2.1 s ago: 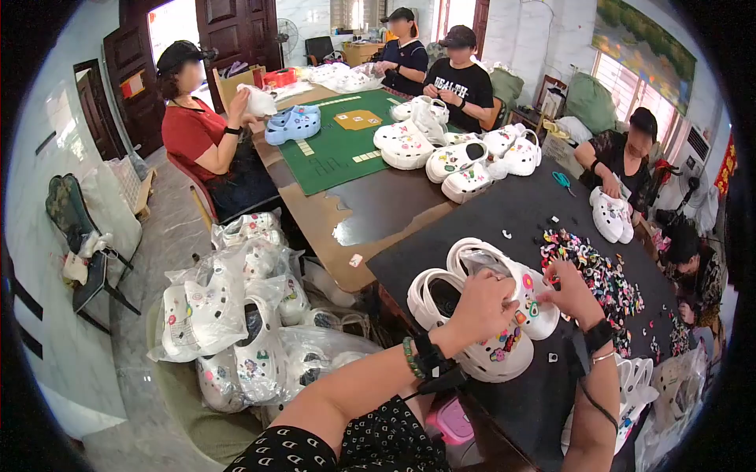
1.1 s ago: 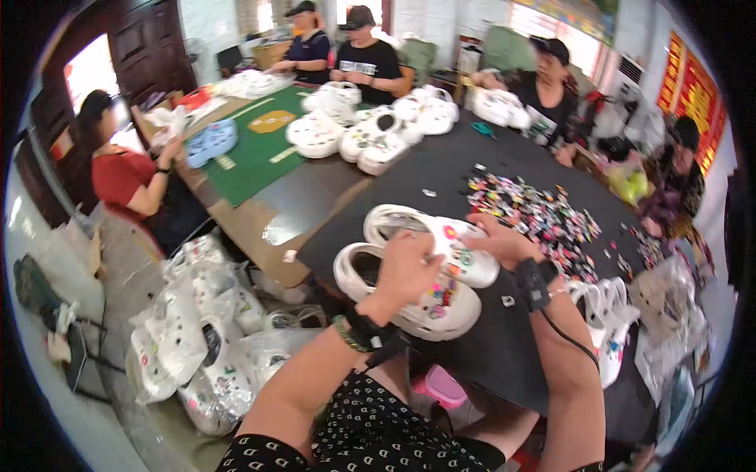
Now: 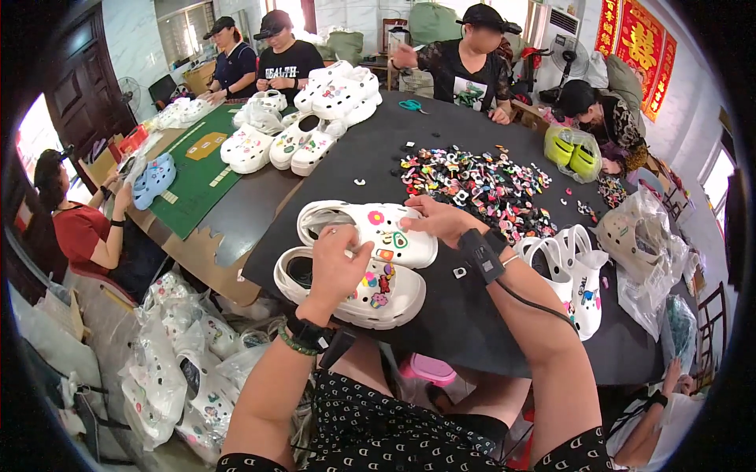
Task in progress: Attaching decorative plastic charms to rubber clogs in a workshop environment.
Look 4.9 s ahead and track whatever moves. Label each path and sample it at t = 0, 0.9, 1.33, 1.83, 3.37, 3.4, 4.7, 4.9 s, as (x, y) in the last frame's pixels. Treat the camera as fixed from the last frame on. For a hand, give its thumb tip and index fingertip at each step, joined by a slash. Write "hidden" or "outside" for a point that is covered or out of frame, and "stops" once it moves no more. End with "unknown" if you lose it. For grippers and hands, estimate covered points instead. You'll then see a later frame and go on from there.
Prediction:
pair of white clogs with flower and colorful charms: (360, 262) (341, 270) (336, 273) (343, 266) (352, 262) (353, 262) (340, 264) (342, 265)
left hand: (369, 247)/(351, 248) (393, 225)/(365, 238) (388, 227)/(367, 237) (392, 232)/(370, 246) (380, 236)/(358, 253) (380, 237)/(357, 254) (391, 238)/(369, 254) (390, 236)/(370, 251)
right hand: (400, 226)/(408, 206) (411, 226)/(415, 206) (415, 224)/(416, 217) (412, 227)/(418, 199) (402, 223)/(402, 218) (399, 225)/(398, 221) (396, 232)/(393, 192) (397, 228)/(398, 195)

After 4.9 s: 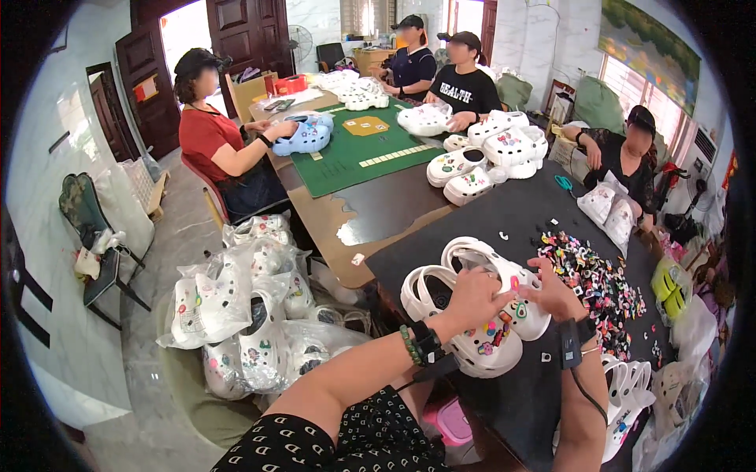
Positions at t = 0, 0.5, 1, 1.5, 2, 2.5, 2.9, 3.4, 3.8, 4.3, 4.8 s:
pair of white clogs with flower and colorful charms: (477, 306) (473, 307) (483, 304) (486, 303) (457, 254) (356, 180) stops
pair of white clogs with pink heart charms: (622, 401) (622, 401) (622, 401) (622, 401) (622, 401) (622, 401) (622, 401) (614, 418) (609, 416) (610, 331) (506, 297)
pink heart charm: hidden hidden hidden hidden (623, 436) (623, 436) (623, 436) (623, 436) (623, 436) (632, 318) (541, 282)
small blue charm: hidden hidden hidden hidden hidden (619, 424) (619, 424) (619, 424) (619, 424) (613, 324) (521, 292)
left hand: (513, 297)/(489, 301) (513, 291)/(487, 292) (457, 280)/(479, 263) (459, 292)/(478, 259) (428, 244)/(432, 232) (353, 191)/(345, 181) (438, 205)/(440, 193) (605, 417)/(627, 384) (609, 415)/(619, 392) (596, 312)/(596, 289) (505, 283)/(492, 269)
right hand: (517, 292)/(530, 263) (527, 295)/(530, 284) (545, 359)/(564, 339) (513, 375)/(533, 358) (514, 382)/(527, 368) (508, 376)/(521, 363) (507, 371)/(517, 360) (493, 365)/(502, 350) (493, 363)/(492, 348) (502, 371)/(516, 359) (509, 375)/(520, 364)

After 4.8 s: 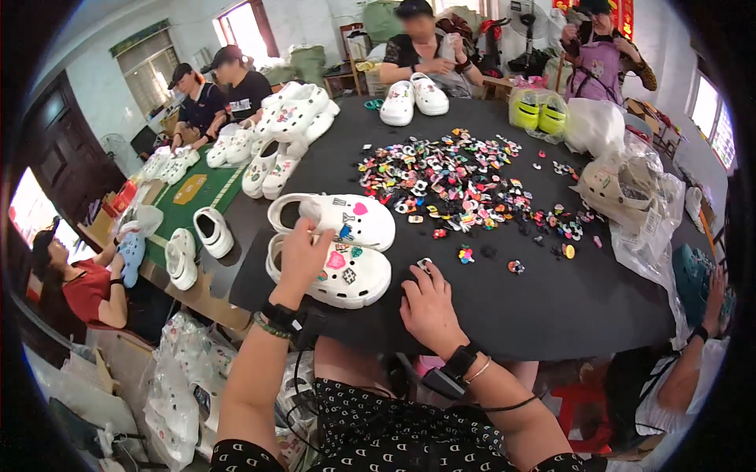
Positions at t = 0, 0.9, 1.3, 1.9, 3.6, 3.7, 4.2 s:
right hand: (407, 301)/(408, 286) (494, 236)/(491, 228) (481, 226)/(480, 211) (480, 209)/(484, 210) (488, 214)/(486, 208) (481, 213)/(477, 208) (456, 215)/(454, 206)

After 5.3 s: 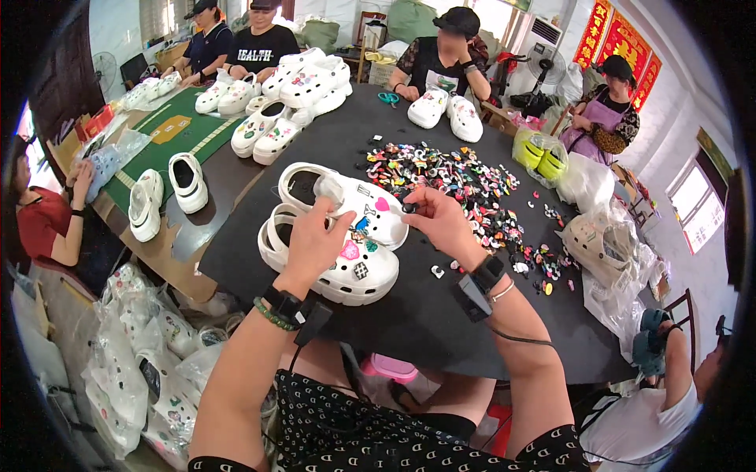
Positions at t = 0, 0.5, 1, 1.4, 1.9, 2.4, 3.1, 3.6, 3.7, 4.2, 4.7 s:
small blue charm: (361, 223) (361, 223) (361, 223) (361, 223) (361, 223) (361, 223) (361, 211) (363, 207) (363, 206) hidden hidden
left hand: (351, 215)/(332, 215) (355, 216)/(336, 216) (352, 215)/(334, 216) (354, 216)/(336, 222) (350, 216)/(332, 219) (348, 215)/(329, 217) (334, 210)/(328, 197) (335, 212)/(329, 208) stops
right hand: (407, 219)/(406, 205) (393, 218)/(389, 212) (383, 221)/(384, 208) (381, 222)/(369, 186) (371, 220)/(371, 186) (390, 224)/(391, 213) (363, 231)/(367, 202) (363, 215)/(366, 202) (362, 212)/(366, 203) (383, 187)/(383, 190) (415, 234)/(422, 217)

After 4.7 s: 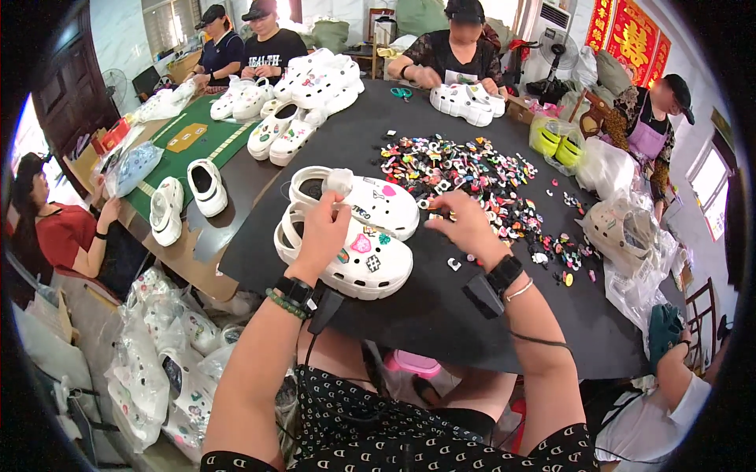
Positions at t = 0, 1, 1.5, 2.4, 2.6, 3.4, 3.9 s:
pink heart charm: (389, 190) (389, 190) (389, 190) (389, 190) (387, 192) (429, 191) hidden
left hand: (342, 209)/(337, 202) (340, 210)/(335, 204) (343, 210)/(338, 204) (341, 214)/(336, 210) (347, 215)/(342, 213) (344, 213)/(342, 208) (366, 213)/(351, 199)
right hand: (426, 227)/(432, 210) (443, 227)/(445, 221) (366, 271)/(378, 254) (394, 214)/(395, 185) (385, 209)/(385, 189) (416, 180)/(415, 190) (476, 234)/(474, 233)

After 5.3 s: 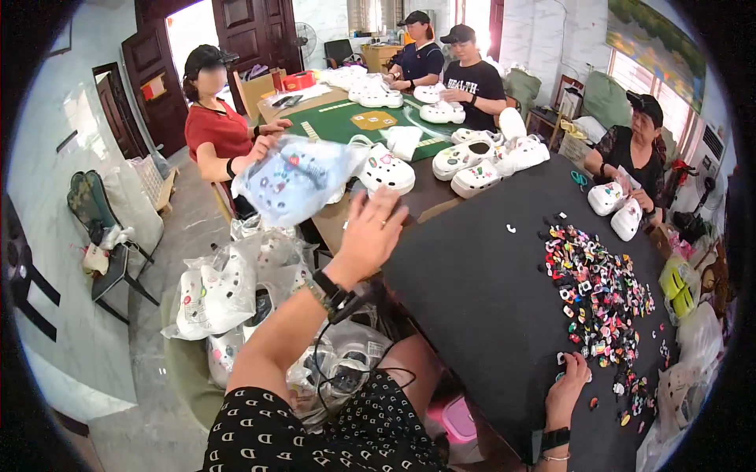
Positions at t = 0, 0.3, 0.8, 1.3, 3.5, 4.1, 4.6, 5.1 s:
pair of light blue clogs with plastic bag: (295, 179) (249, 229) (297, 235) (549, 336) (516, 335) (516, 335) (533, 339) (542, 337)
bagged pair of white clogs: (215, 295) (215, 295) hidden hidden (592, 400) (589, 433) (623, 461) (630, 458)
left hand: (392, 227)/(398, 201) (304, 232)/(309, 187) (269, 208)/(263, 178) (494, 364)/(523, 366) (492, 457)/outside outside (510, 409)/(547, 362) (492, 399)/(528, 363)
right hand: (567, 376)/(567, 356) (565, 375)/(566, 357) (563, 373)/(563, 356) (571, 374)/(582, 360) (628, 440)/(630, 411) (559, 411)/(556, 393) (602, 461)/(610, 453) unknown

